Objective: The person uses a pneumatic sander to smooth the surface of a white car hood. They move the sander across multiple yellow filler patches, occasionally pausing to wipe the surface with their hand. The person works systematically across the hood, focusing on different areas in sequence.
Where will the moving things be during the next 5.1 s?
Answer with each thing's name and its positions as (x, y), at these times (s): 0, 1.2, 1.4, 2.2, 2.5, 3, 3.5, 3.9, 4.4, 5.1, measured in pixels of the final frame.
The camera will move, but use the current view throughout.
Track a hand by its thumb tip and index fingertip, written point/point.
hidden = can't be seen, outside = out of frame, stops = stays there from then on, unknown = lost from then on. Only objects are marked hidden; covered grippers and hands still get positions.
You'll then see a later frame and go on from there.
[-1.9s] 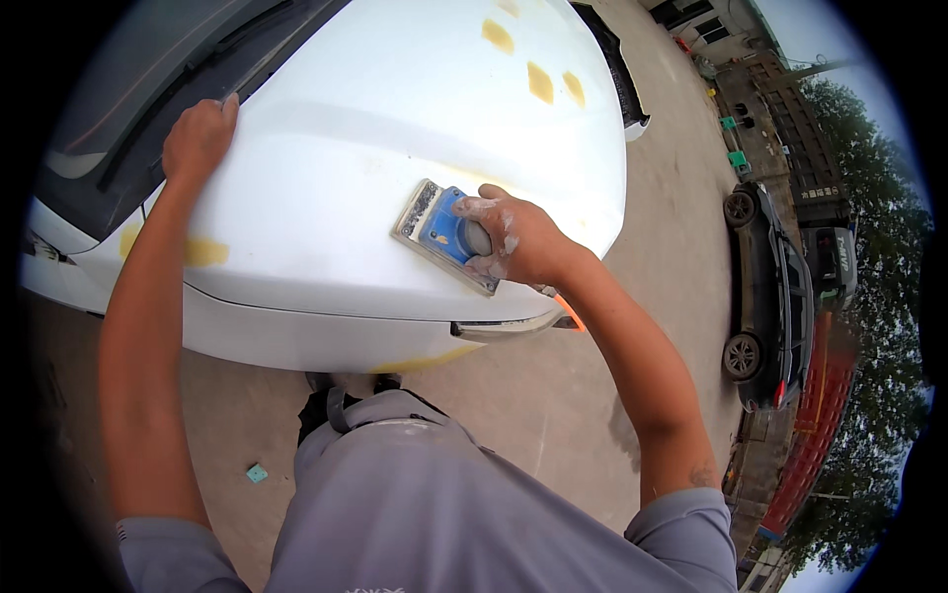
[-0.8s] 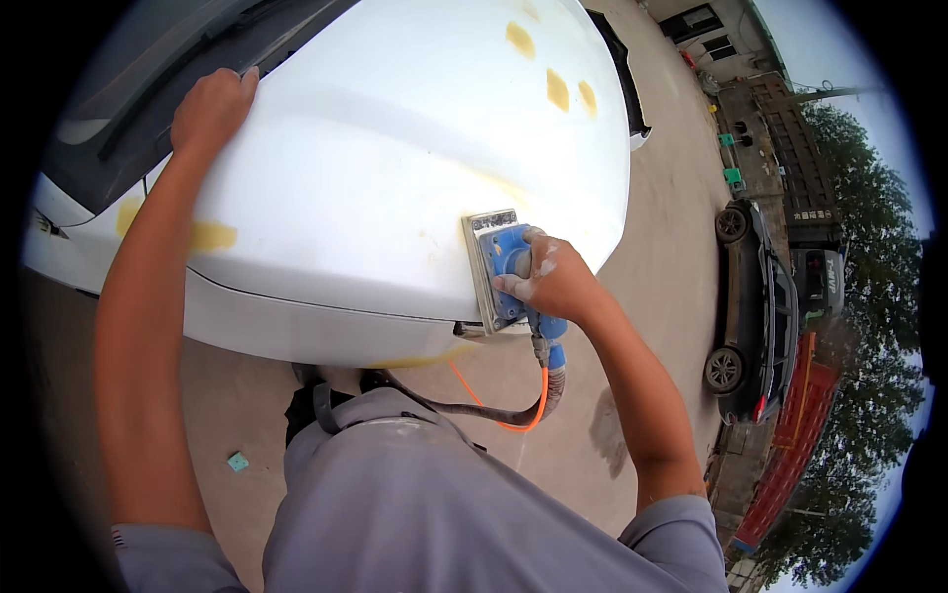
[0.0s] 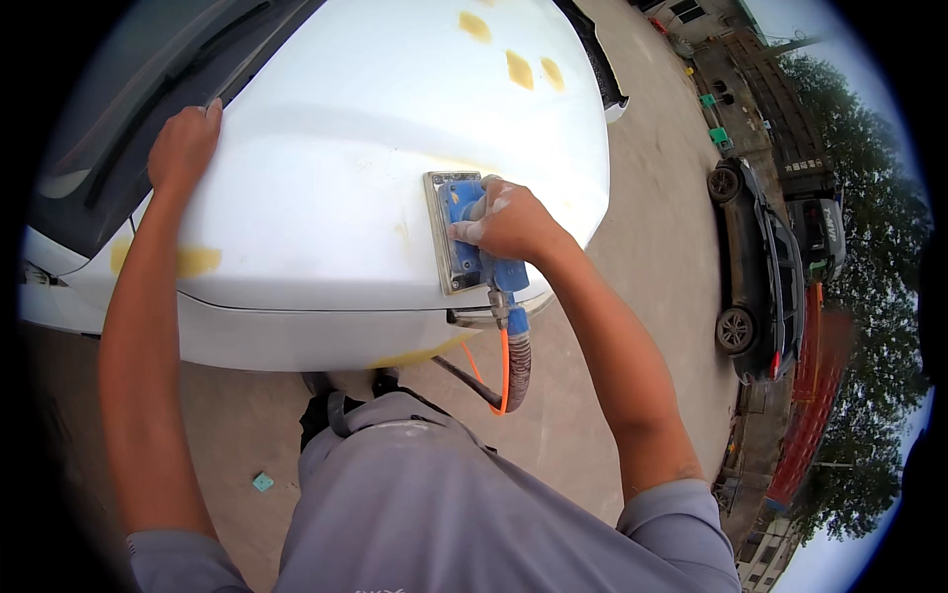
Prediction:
blue pneumatic sander with hose: (465, 231) (429, 219) (441, 201) (384, 222) (470, 273) (455, 261) (440, 254) (410, 257) (416, 241) (440, 230)
left hand: (215, 99)/(200, 121) (444, 238)/(408, 176) (453, 228)/(427, 172) (400, 223)/(353, 203) (482, 284)/(447, 275) (469, 266)/(433, 266) (455, 256)/(411, 254) (424, 256)/(379, 258) (429, 240)/(387, 237) (450, 228)/(410, 220)
right hand: (450, 236)/(487, 212) (429, 168)/(421, 197) (455, 176)/(442, 206) (561, 272)/(564, 286) (575, 209)/(574, 217) (567, 182)/(568, 181) (565, 180)/(564, 176) stops

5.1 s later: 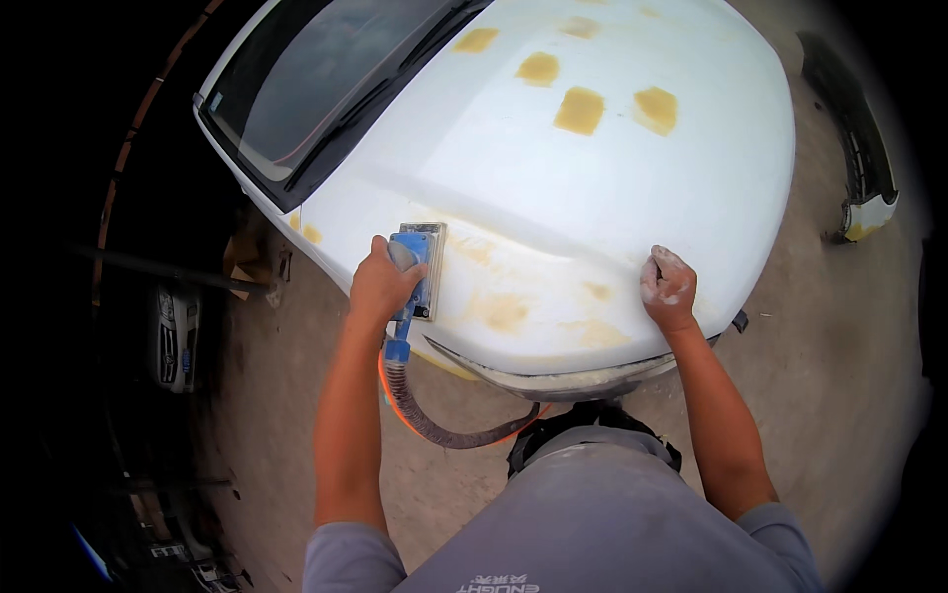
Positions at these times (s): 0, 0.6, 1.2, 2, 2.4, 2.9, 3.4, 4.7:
blue pneumatic sander with hose: (415, 268) (406, 271) (426, 290) (402, 278) (422, 296) (435, 293) (452, 299) (313, 371)
left hand: (422, 269)/(387, 254) (414, 272)/(378, 257) (436, 299)/(399, 283) (411, 282)/(375, 268) (426, 305)/(389, 286) (440, 308)/(405, 286) (457, 315)/(422, 288) (318, 411)/(307, 381)
right hand: (652, 264)/(652, 251) (649, 266)/(649, 252) (655, 266)/(653, 261) (655, 263)/(653, 261) (654, 266)/(652, 259) (652, 262)/(652, 260) (652, 259)/(654, 258) (323, 393)/(353, 351)

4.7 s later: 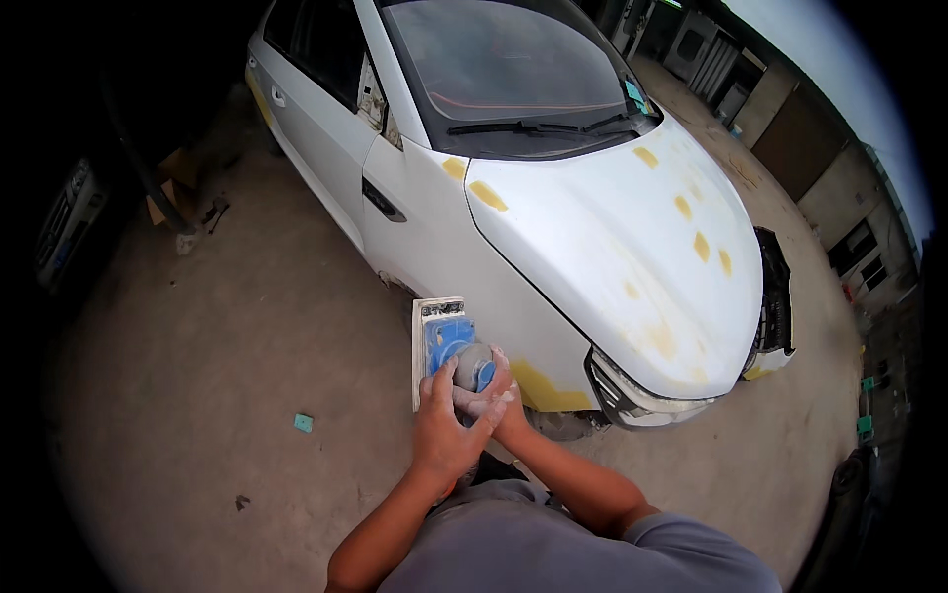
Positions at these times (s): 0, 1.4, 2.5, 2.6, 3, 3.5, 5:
blue pneumatic sander with hose: (450, 353) (494, 255) (507, 250) (523, 241) (486, 215) (493, 204) (493, 215)
left hand: (499, 407)/(450, 363) (439, 273)/(477, 245) (517, 120)/(522, 115) (517, 118)/(521, 115) (502, 137)/(511, 132) stops
right hand: (442, 388)/(497, 346) (466, 290)/(517, 285) (499, 239)/(545, 260) (519, 226)/(564, 252) (476, 207)/(521, 224) (486, 194)/(526, 210) (477, 210)/(525, 221)

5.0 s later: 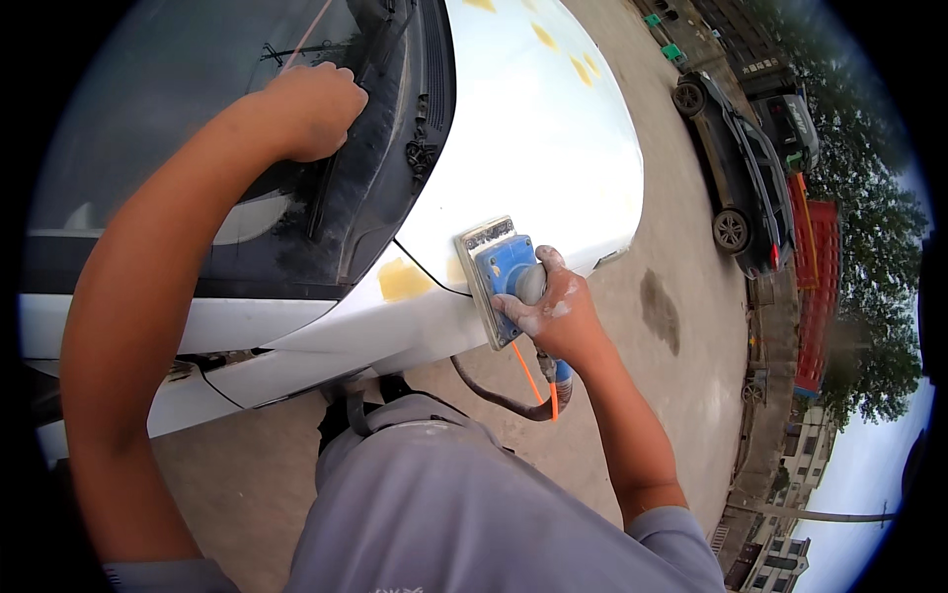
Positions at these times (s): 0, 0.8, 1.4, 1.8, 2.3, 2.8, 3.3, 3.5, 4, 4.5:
blue pneumatic sander with hose: (504, 279) (462, 277) (511, 274) (497, 263) (473, 257) (481, 267) (470, 284) (514, 274) (531, 268) (536, 267)
right hand: (497, 300)/(539, 250) (457, 306)/(511, 261) (499, 295)/(546, 272) (487, 283)/(537, 256) (467, 274)/(506, 235) (479, 289)/(518, 241) (473, 318)/(505, 266) (512, 292)/(548, 249) (525, 279)/(558, 246) (530, 275)/(570, 243)

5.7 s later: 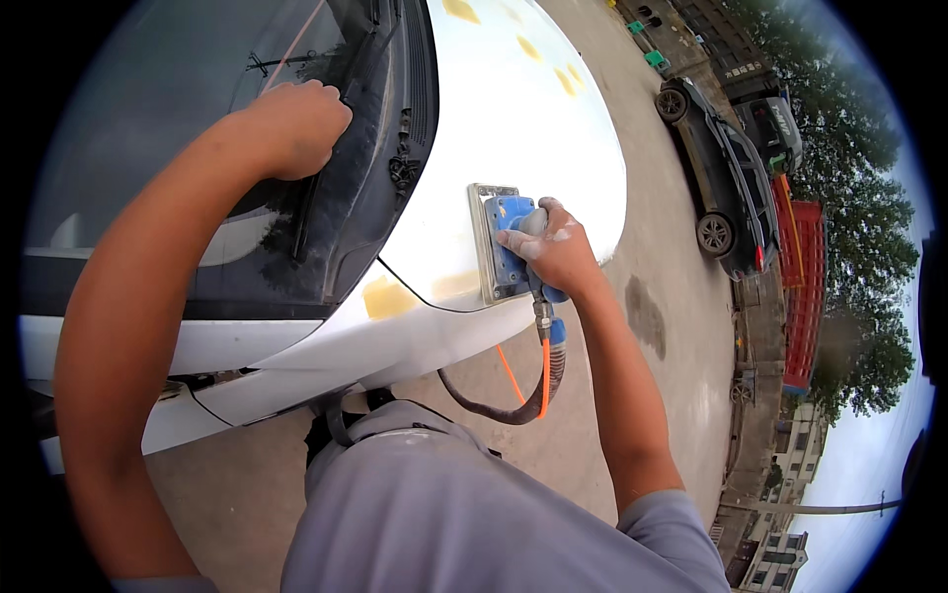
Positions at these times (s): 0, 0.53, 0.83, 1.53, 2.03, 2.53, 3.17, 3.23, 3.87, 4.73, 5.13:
blue pneumatic sander with hose: (507, 242) (473, 246) (458, 242) (483, 290) (468, 271) (487, 311) (462, 316) (480, 317) (459, 298) (511, 280) (519, 282)
right hand: (501, 241)/(539, 217) (465, 249)/(513, 213) (451, 250)/(493, 211) (476, 307)/(510, 262) (461, 288)/(493, 244) (477, 341)/(511, 301) (461, 355)/(493, 306) (473, 349)/(509, 305) (462, 329)/(493, 272) (502, 293)/(538, 258) (509, 289)/(545, 257)

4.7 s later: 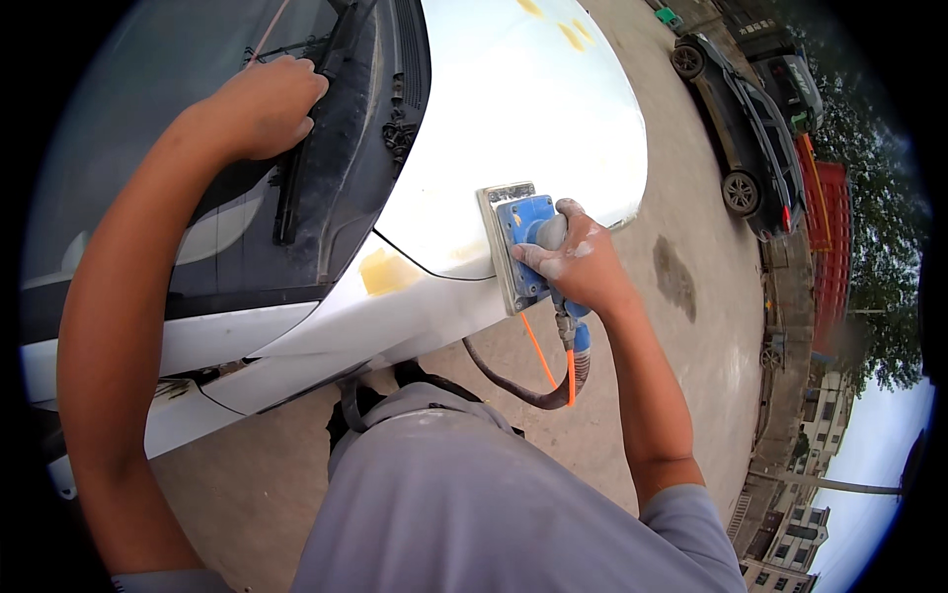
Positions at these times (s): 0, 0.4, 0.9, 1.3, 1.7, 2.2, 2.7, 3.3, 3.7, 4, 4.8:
blue pneumatic sander with hose: (524, 243) (533, 244) (515, 242) (493, 256) (592, 298) (611, 327) (537, 292) (438, 315) (445, 308) (449, 267) (436, 285)
left hand: (296, 118)/(299, 100) (297, 120)/(299, 99) (296, 122)/(299, 98) (293, 114)/(301, 87) (399, 295)/(368, 212) (555, 302)/(563, 257) (533, 372)/(509, 338) (571, 373)/(566, 349) (566, 369)/(558, 346) (563, 337)/(561, 337) (563, 328)/(564, 332)
right hand: (514, 257)/(553, 217) (522, 253)/(560, 216) (510, 251)/(550, 212) (496, 278)/(534, 224) (581, 318)/(624, 306) (604, 350)/(645, 342) (541, 340)/(566, 279) (453, 344)/(465, 273) (443, 332)/(464, 272) (444, 288)/(469, 239) (445, 294)/(463, 242)

